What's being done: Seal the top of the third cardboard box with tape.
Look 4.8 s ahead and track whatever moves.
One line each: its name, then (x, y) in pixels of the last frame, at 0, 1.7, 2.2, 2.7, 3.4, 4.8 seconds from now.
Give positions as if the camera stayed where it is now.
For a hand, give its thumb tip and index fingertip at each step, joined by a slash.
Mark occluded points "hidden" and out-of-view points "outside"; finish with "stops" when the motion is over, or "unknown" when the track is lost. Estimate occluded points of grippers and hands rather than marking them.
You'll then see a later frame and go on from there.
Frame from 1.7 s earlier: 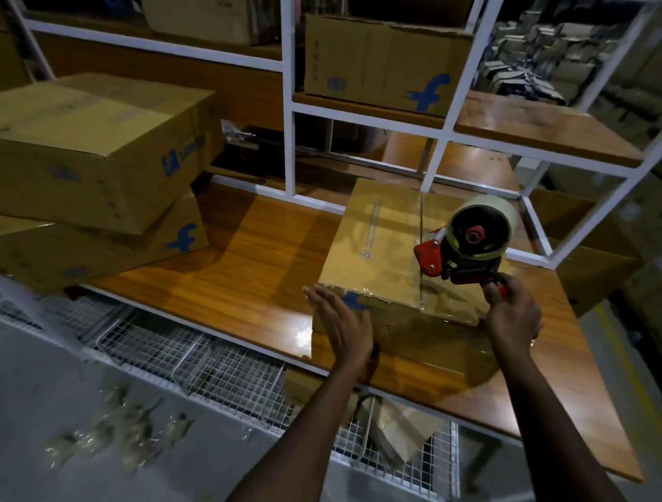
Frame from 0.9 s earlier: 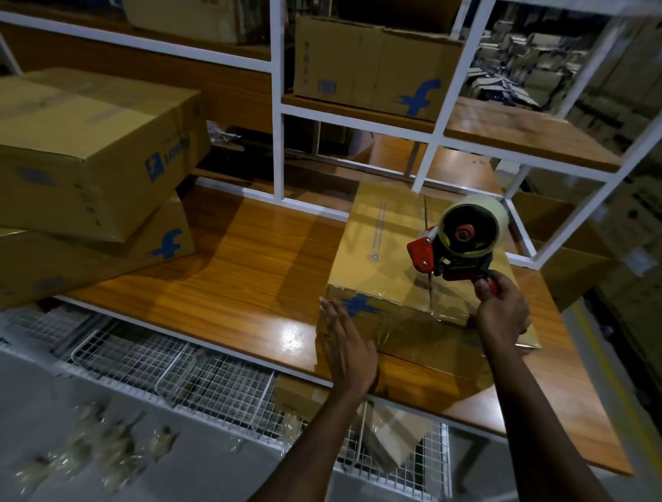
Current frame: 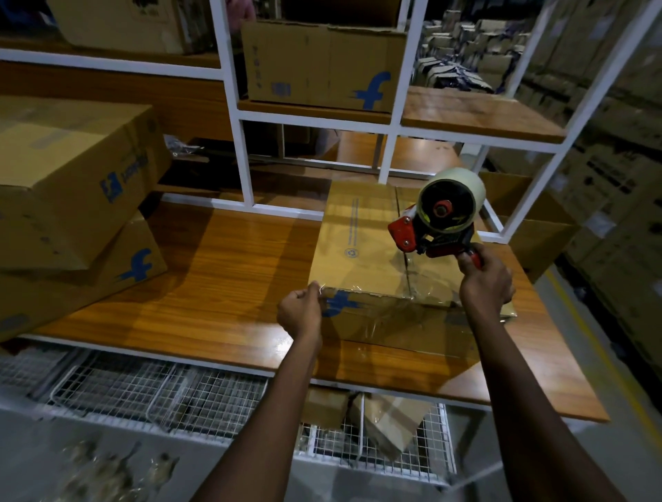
brown cardboard box with blue logo: (405, 267) (405, 267) (405, 267) (405, 267) (408, 263) (406, 299)
red tape dispenser with tape roll: (439, 220) (585, 249) (611, 241) (632, 237) (657, 241) (623, 239)
right hand: (465, 253)/(471, 242) (613, 296)/(621, 288) (641, 286)/(650, 276) (661, 281)/outside outside (657, 286)/outside

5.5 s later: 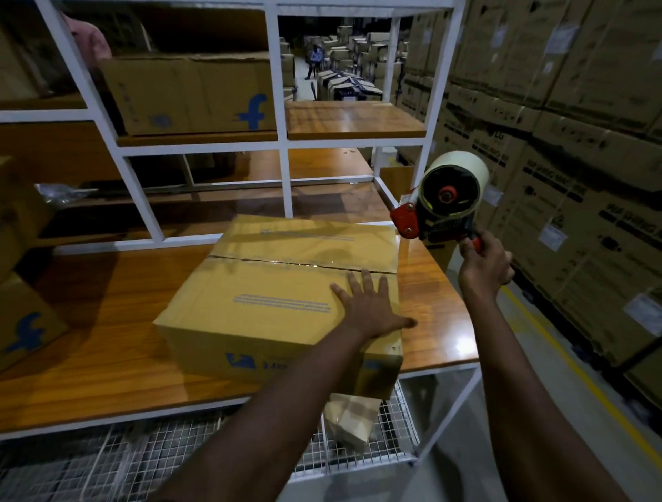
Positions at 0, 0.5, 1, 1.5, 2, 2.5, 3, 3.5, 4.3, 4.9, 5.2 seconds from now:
brown cardboard box with blue logo: (295, 295) (328, 280) (313, 275) (304, 276) stops
red tape dispenser with tape roll: (443, 206) (418, 215) (385, 233) (366, 232) (352, 228) (349, 233) (325, 269) (263, 280) (271, 293) stops
left hand: (412, 323)/(380, 276) (339, 337)/(349, 290) (301, 321)/(317, 285) (278, 262)/(281, 250) (304, 271)/(310, 269) (302, 290)/(293, 281) (245, 312)/(243, 302) (201, 325)/(201, 327) (226, 332)/(217, 328) (232, 357)/(225, 329) (244, 373)/(227, 340)
right hand: (471, 237)/(476, 229) (443, 245)/(450, 235) (415, 244)/(415, 239) (399, 244)/(398, 244) (383, 251)/(383, 239) (373, 253)/(375, 242) (355, 281)/(354, 266) (298, 280)/(300, 266) (305, 290)/(306, 276) stops

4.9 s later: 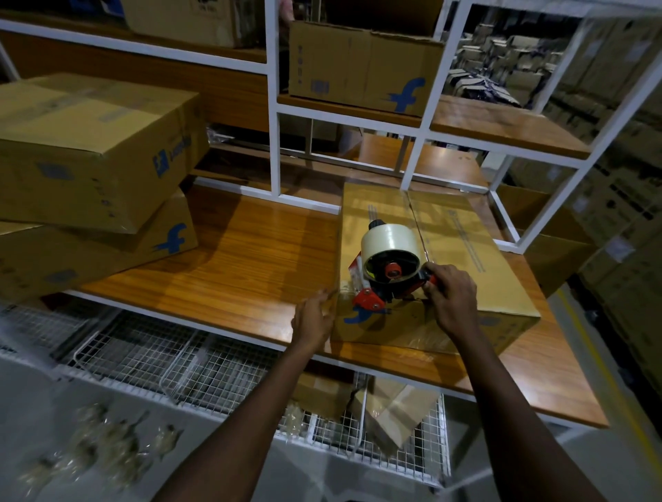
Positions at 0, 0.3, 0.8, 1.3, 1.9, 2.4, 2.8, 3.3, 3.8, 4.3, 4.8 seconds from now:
brown cardboard box with blue logo: (428, 265) (428, 265) (428, 265) (445, 269) (456, 273) (464, 278) (471, 280) (459, 276) (459, 276) (455, 273) (445, 270)
red tape dispenser with tape roll: (390, 272) (389, 272) (390, 270) (449, 275) (507, 283) (534, 290) (555, 294) (567, 305) (572, 315) (560, 341) (530, 337)
left hand: (330, 317)/(330, 290) (341, 335)/(333, 300) (342, 306)/(341, 284) (349, 306)/(350, 281) (375, 307)/(381, 291) (432, 323)/(436, 302) (473, 327)/(473, 298) (461, 322)/(464, 301) (481, 327)/(489, 307) stops
right hand: (427, 280)/(425, 267) (426, 280)/(424, 265) (426, 280)/(422, 267) (486, 284)/(477, 272) (542, 296)/(528, 284) (562, 303)/(552, 289) (581, 308)/(571, 293) (595, 322)/(577, 306) (599, 336)/(585, 319) (589, 367)/(578, 350) (556, 365)/(555, 345)

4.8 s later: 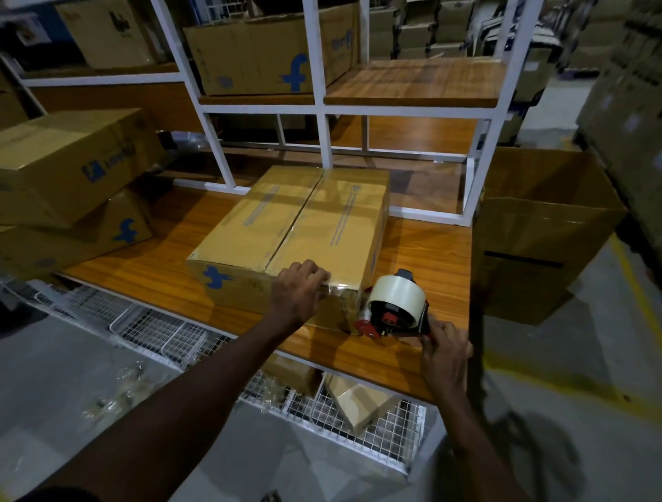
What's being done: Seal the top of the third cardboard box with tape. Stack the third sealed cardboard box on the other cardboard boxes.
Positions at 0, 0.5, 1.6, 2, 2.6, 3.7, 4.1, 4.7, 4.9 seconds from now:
brown cardboard box with blue logo: (293, 244) (279, 241) (271, 234) stops
red tape dispenser with tape roll: (395, 312) (403, 324) (417, 315) (422, 318) stops
left hand: (317, 298)/(322, 281) (304, 288)/(311, 274) (295, 292)/(302, 271) (285, 286)/(294, 261) (158, 279)/(153, 251) (170, 260)/(178, 256) (179, 254)/(180, 258) (185, 253)/(174, 236) (198, 256)/(203, 224)
right hand: (423, 343)/(428, 321) (428, 354)/(437, 337) (428, 342)/(433, 341) (390, 312)/(418, 294) (194, 256)/(213, 236) (195, 259)/(214, 240) (197, 256)/(215, 241) (206, 262)/(217, 244) (212, 269)/(218, 244)

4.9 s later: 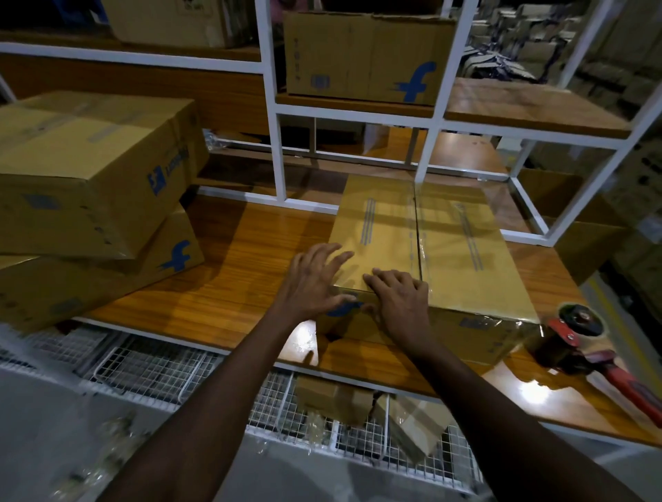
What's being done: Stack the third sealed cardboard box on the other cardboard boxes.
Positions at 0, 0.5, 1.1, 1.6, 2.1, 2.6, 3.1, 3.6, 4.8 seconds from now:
left hand: (352, 294)/(348, 254) (337, 293)/(357, 262) (397, 300)/(390, 270) (410, 313)/(402, 272) (457, 312)/(453, 284) (514, 324)/(506, 288) (533, 335)/(513, 293) (529, 324)/(515, 293) (526, 320)/(513, 294)
right hand: (365, 310)/(369, 278) (370, 309)/(367, 274) (411, 312)/(417, 289) (465, 311)/(475, 301) (484, 324)/(482, 303) (553, 323)/(535, 304) (529, 327)/(529, 311) (546, 311)/(535, 299) (539, 326)/(545, 291)

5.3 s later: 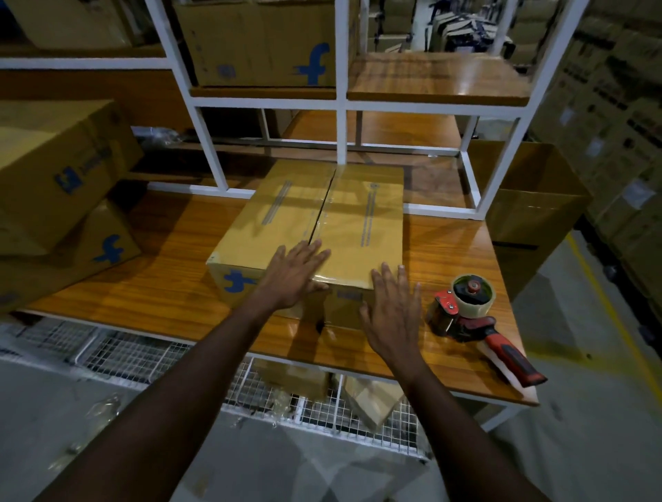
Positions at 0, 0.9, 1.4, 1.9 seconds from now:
brown cardboard box with blue logo: (316, 241) (257, 256) (40, 127) outside
left hand: (327, 285)/(325, 249) (189, 287)/(157, 251) outside outside
right hand: (366, 305)/(376, 273) (296, 295)/(324, 266) (104, 178)/(158, 136) outside

